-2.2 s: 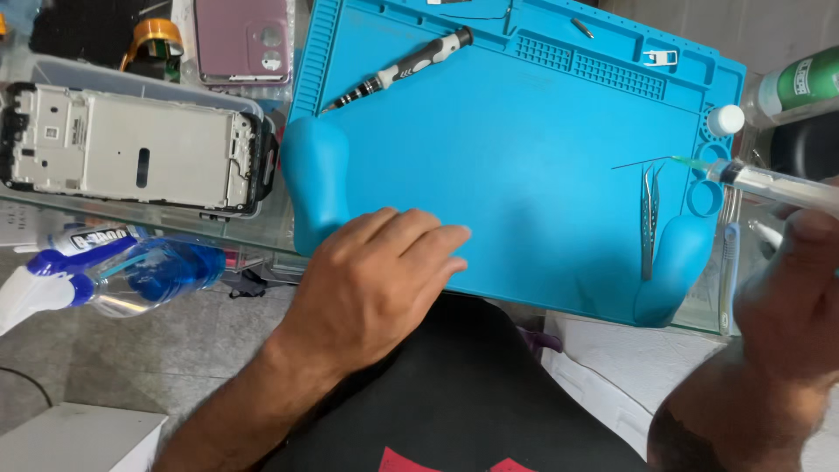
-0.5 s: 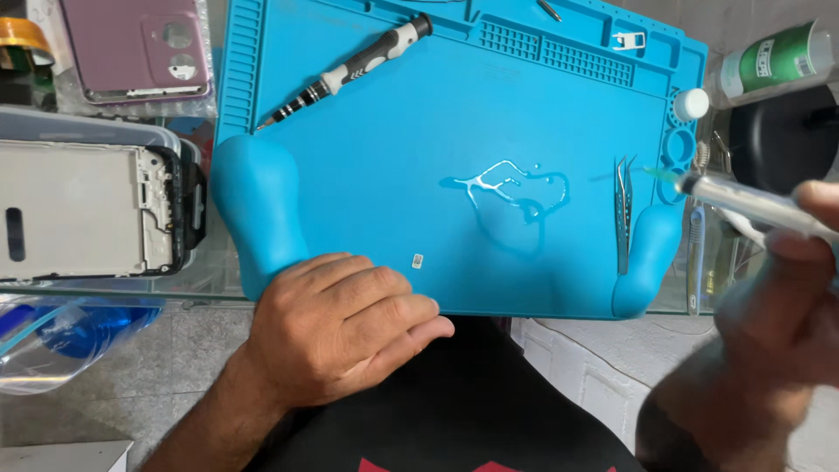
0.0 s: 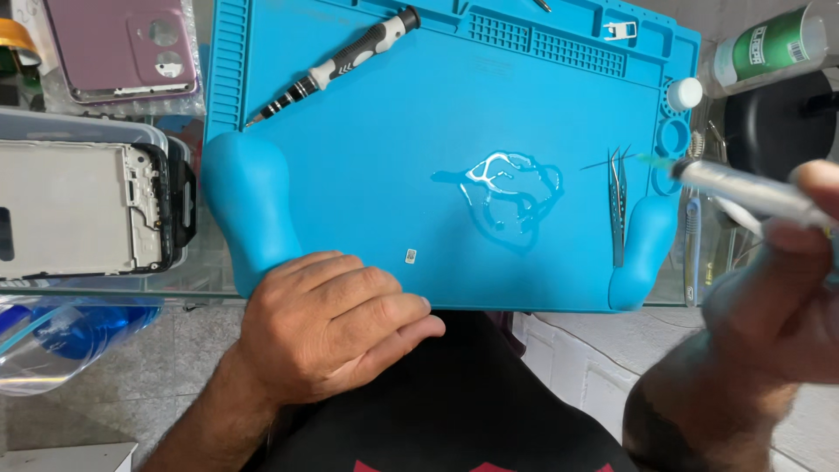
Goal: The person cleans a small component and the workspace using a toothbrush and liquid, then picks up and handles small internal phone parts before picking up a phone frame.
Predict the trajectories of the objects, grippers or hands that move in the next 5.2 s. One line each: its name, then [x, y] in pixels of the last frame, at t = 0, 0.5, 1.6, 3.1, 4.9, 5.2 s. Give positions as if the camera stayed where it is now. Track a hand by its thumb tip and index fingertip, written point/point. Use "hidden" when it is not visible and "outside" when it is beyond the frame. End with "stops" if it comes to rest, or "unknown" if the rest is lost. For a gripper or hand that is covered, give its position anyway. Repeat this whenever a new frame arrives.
syringe with green needle hub: hidden [761, 210] [642, 192] stops
clear blue toothbrush: [692, 216] [692, 216] [692, 216] [692, 216] [726, 234] [620, 215]
white bottle cap: [684, 93] [684, 93] [684, 93] [837, 12] hidden hidden
left hand: [449, 333]/[421, 318] [448, 334]/[420, 322] [650, 217]/[629, 198] [828, 68]/[820, 9] [558, 333]/[574, 311] unknown

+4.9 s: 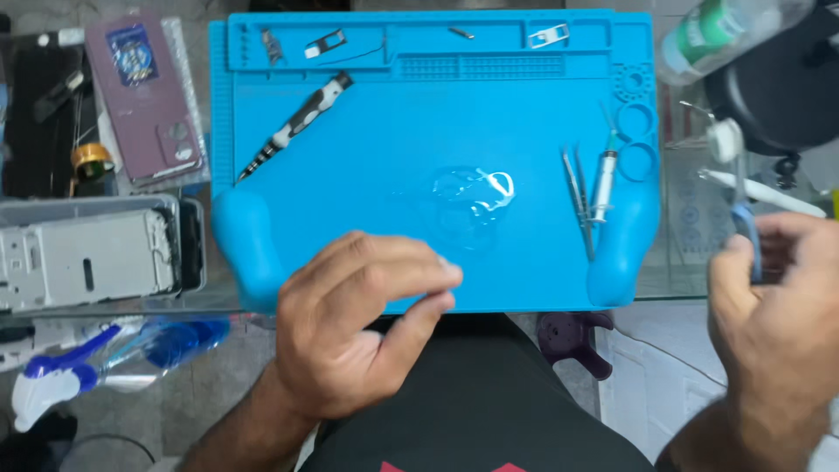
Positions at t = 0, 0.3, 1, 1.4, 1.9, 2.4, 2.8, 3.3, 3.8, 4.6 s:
clear blue toothbrush: [741, 203] [513, 204] [419, 254] [428, 184] [403, 167] [368, 165] [336, 261] [367, 233] [391, 246] [452, 279]
right hand: [745, 249]/[761, 234] [654, 254]/[618, 204] [532, 314]/[497, 280] [581, 256]/[539, 209] [577, 225]/[520, 184] [536, 205]/[477, 176] [472, 296]/[392, 268] [497, 271]/[444, 239] [515, 284]/[463, 256] [563, 324]/[504, 296]

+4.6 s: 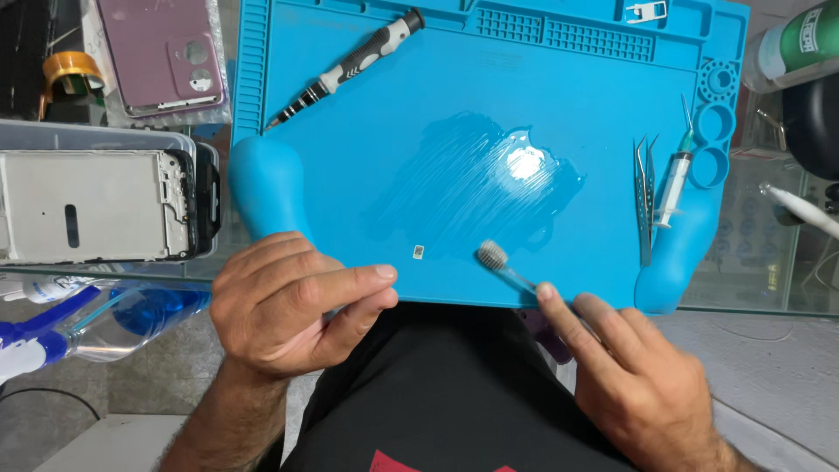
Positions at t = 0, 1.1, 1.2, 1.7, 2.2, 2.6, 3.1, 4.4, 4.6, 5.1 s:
clear blue toothbrush: [527, 285] [531, 264] [551, 179] [537, 231] [589, 215] [460, 214] [587, 145] [505, 150] [484, 175] [488, 180]
left hand: [394, 302]/[385, 277] [404, 291]/[395, 267] [404, 283]/[395, 262] [407, 277]/[398, 262] [395, 301]/[393, 273] [401, 305]/[400, 277] [385, 322]/[389, 294] [376, 335]/[383, 306] [383, 336]/[393, 311] [374, 332]/[382, 309]
right hand: [604, 331]/[547, 298] [588, 320]/[548, 277] [609, 245]/[569, 194] [598, 306]/[554, 248] [629, 284]/[604, 232] [517, 264]/[478, 222] [613, 227]/[601, 158] [545, 221]/[515, 163] [520, 257]/[491, 190] [535, 257]/[497, 191]

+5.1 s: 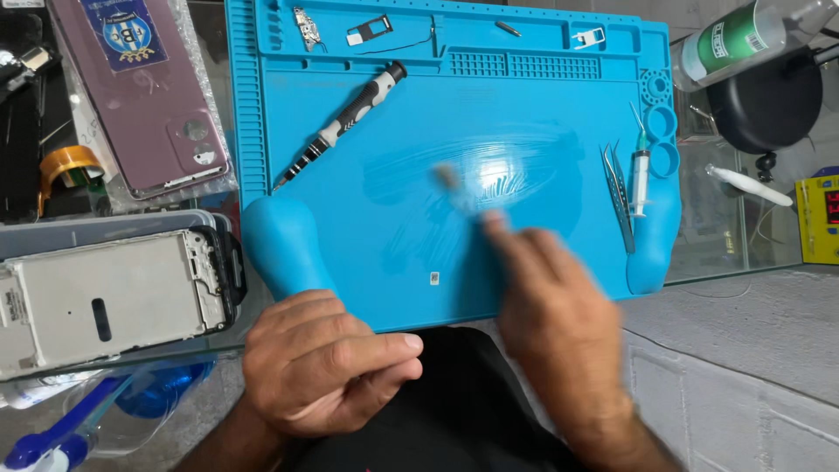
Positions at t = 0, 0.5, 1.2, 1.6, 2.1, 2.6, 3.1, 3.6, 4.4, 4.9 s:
clear blue toothbrush: [478, 210] [533, 235] [479, 294] [453, 320] [579, 290] [431, 285] [545, 238] [483, 203] [578, 190] [435, 217]
left hand: [418, 371]/[418, 348] [422, 368]/[416, 345] [412, 372]/[410, 353] [412, 371]/[407, 351] [402, 375]/[401, 355] [411, 374]/[410, 357] [409, 357]/[409, 337] [410, 356]/[409, 345] [413, 361]/[412, 343] [409, 356]/[408, 341]
right hand: [532, 271]/[489, 218] [560, 320]/[542, 251] [511, 357]/[491, 307] [490, 376]/[467, 339] [592, 354]/[586, 306] [472, 341]/[446, 299] [563, 304]/[551, 250] [522, 285]/[493, 217] [582, 245]/[587, 203] [478, 291]/[449, 226]

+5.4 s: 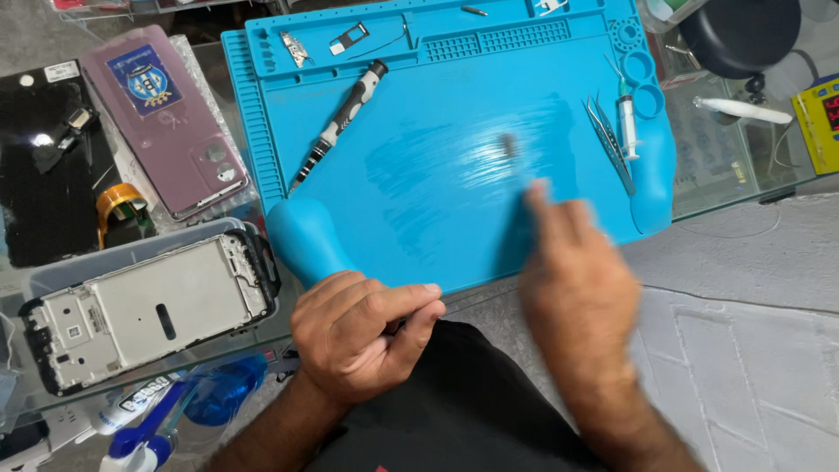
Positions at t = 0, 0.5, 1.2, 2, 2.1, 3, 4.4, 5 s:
clear blue toothbrush: [528, 181] [484, 203] [555, 235] [548, 234] [602, 210] [584, 129] [590, 229] [572, 235]
right hand: [557, 245]/[535, 189] [531, 256]/[496, 206] [589, 286]/[568, 243] [576, 288]/[561, 238] [619, 271]/[610, 222] [602, 178]/[594, 142] [612, 286]/[597, 237] [596, 293]/[580, 246]

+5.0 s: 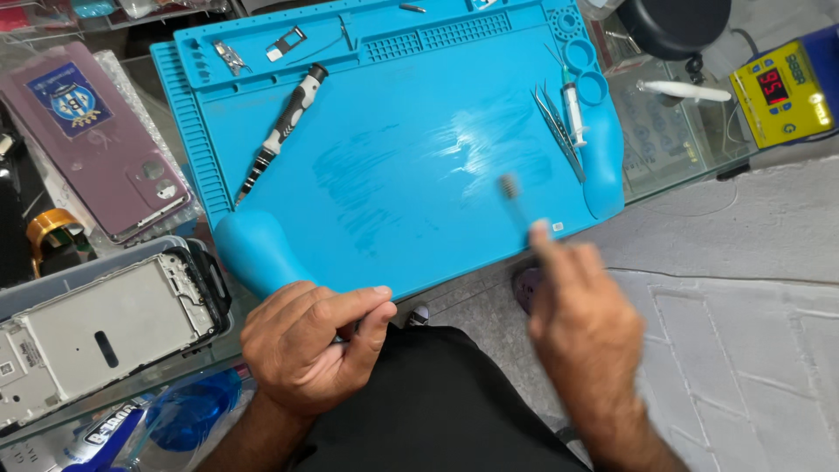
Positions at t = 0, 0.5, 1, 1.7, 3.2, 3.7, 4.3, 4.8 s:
clear blue toothbrush: [528, 223] [493, 178] [472, 151] [477, 174] [400, 274] [547, 213] [567, 198] [516, 189]
right hand: [556, 278]/[536, 232] [517, 221]/[503, 184] [505, 194]/[485, 160] [514, 216]/[493, 183] [449, 319]/[413, 280] [568, 261]/[555, 224] [589, 254]/[575, 211] [547, 249]/[530, 198]

